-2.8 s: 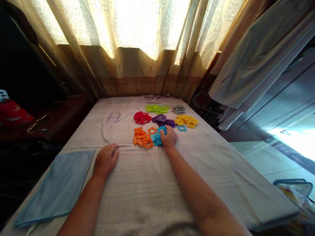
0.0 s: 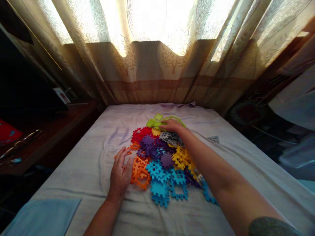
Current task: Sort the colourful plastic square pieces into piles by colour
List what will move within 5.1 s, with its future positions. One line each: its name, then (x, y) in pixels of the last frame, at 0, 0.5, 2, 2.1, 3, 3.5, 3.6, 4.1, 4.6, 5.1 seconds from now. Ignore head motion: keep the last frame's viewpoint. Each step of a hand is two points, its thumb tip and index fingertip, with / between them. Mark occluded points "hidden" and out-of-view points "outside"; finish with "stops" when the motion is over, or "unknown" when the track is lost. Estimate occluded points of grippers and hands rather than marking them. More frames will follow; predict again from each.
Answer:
bunch of orange plastic pieces: (139, 170) (138, 181) hidden hidden hidden hidden hidden hidden hidden hidden
bunch of grey plastic pieces: (170, 138) (170, 138) (137, 153) (137, 153) hidden hidden hidden hidden hidden hidden
bunch of green plastic pieces: (168, 129) (155, 135) (137, 135) (137, 135) hidden hidden hidden hidden hidden hidden
heap of mixed-colour plastic pieces: hidden hidden (147, 158) (147, 159) (143, 157) (137, 175) (136, 180) (140, 181) (136, 167) (136, 167)
left hand: (130, 158)/(130, 151) (131, 158)/(130, 150) (146, 194)/(143, 163) (144, 183)/(143, 161) (126, 138)/(120, 132) (131, 159)/(128, 142) (130, 170)/(128, 146) outside/(138, 201) outside outside

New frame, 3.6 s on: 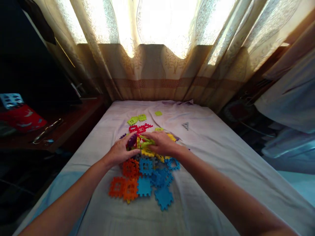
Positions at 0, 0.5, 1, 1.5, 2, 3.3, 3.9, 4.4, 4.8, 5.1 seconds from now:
heap of mixed-colour plastic pieces: (144, 159) (147, 159) (143, 149) (143, 149) (147, 148) (143, 145) (142, 149) (140, 147) stops
left hand: (139, 150)/(137, 133) (141, 201)/(146, 171) (164, 221)/(171, 199) (181, 234)/(185, 211) (125, 154)/(119, 146) (142, 148)/(137, 138) (150, 161)/(151, 148) (133, 125)/(130, 118) (128, 120)/(120, 115) (134, 119)/(131, 116)
right hand: (148, 146)/(140, 135) (161, 199)/(154, 166) (186, 152)/(184, 143) (210, 166)/(207, 158) (178, 150)/(183, 144) (141, 149)/(138, 141) (162, 132)/(162, 129) (160, 133)/(157, 131) (177, 121)/(182, 120) (153, 119)/(152, 119)

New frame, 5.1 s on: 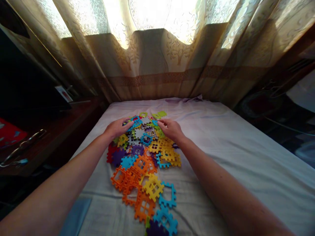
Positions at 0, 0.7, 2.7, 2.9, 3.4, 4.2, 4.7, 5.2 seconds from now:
heap of mixed-colour plastic pieces: (143, 154) (141, 173) (143, 167) (143, 165) (143, 165) (145, 168) (155, 172) (167, 168)
left hand: (133, 123)/(130, 120) (132, 156)/(128, 140) (132, 119)/(129, 117) (135, 122)/(131, 119) (139, 117)/(134, 114) (131, 120)/(131, 121) (144, 126)/(147, 127) (153, 121)/(155, 124)
right hand: (156, 122)/(155, 122) (150, 157)/(151, 141) (188, 138)/(184, 135) (196, 125)/(198, 121) (205, 120)/(205, 121) (205, 121)/(204, 122) (191, 145)/(188, 138) (201, 146)/(194, 140)

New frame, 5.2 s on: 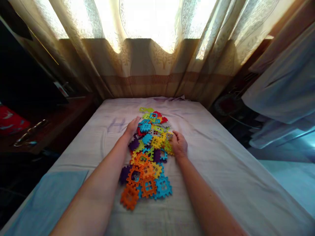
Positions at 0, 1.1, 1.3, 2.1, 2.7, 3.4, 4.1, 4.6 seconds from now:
heap of mixed-colour plastic pieces: (149, 152) (153, 143) (153, 144) (151, 142) stops
orange open square frame piece: hidden hidden hidden (151, 169) (151, 169) (151, 169) (152, 170) (188, 152)
left hand: (139, 115)/(142, 119) (150, 162)/(141, 143) (150, 183)/(144, 153) (111, 156)/(110, 150) (115, 156)/(117, 152) (118, 157)/(120, 153) stops
right hand: (174, 135)/(171, 132) (162, 156)/(169, 139) (159, 185)/(160, 155) (178, 161)/(178, 159) (171, 160)/(167, 156) (169, 160)/(167, 157) (149, 175)/(152, 164) (192, 150)/(188, 148)

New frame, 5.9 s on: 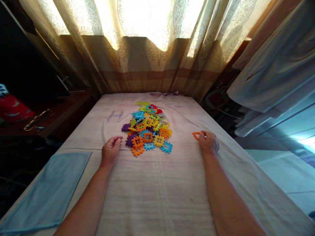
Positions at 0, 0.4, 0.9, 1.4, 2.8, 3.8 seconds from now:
orange square window piece: (165, 132) (165, 132) (164, 133) (194, 128) (194, 132) (194, 132)
right hand: (201, 133)/(200, 132) (170, 137)/(169, 130) (165, 137)/(165, 131) (192, 132)/(196, 128) (168, 136)/(166, 131) (149, 137)/(147, 137)

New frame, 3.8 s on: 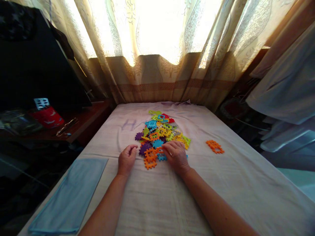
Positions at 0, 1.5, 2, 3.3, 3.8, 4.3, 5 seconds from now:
orange square plastic piece: (161, 150) (212, 145) stops
orange square lattice piece: (150, 154) (150, 154) (150, 154) (150, 154) (151, 157) (194, 147) (223, 154)
left hand: (135, 148)/(137, 147) (135, 148)/(136, 147) (135, 148)/(136, 147) (140, 161)/(144, 153) (141, 162)/(145, 154) (144, 164)/(146, 157) (145, 166)/(148, 159)
right hand: (164, 147)/(161, 147) (215, 136)/(213, 137) (174, 145)/(171, 146) (154, 161)/(154, 154) (148, 161)/(150, 152) (192, 151)/(194, 144) (219, 154)/(222, 151)

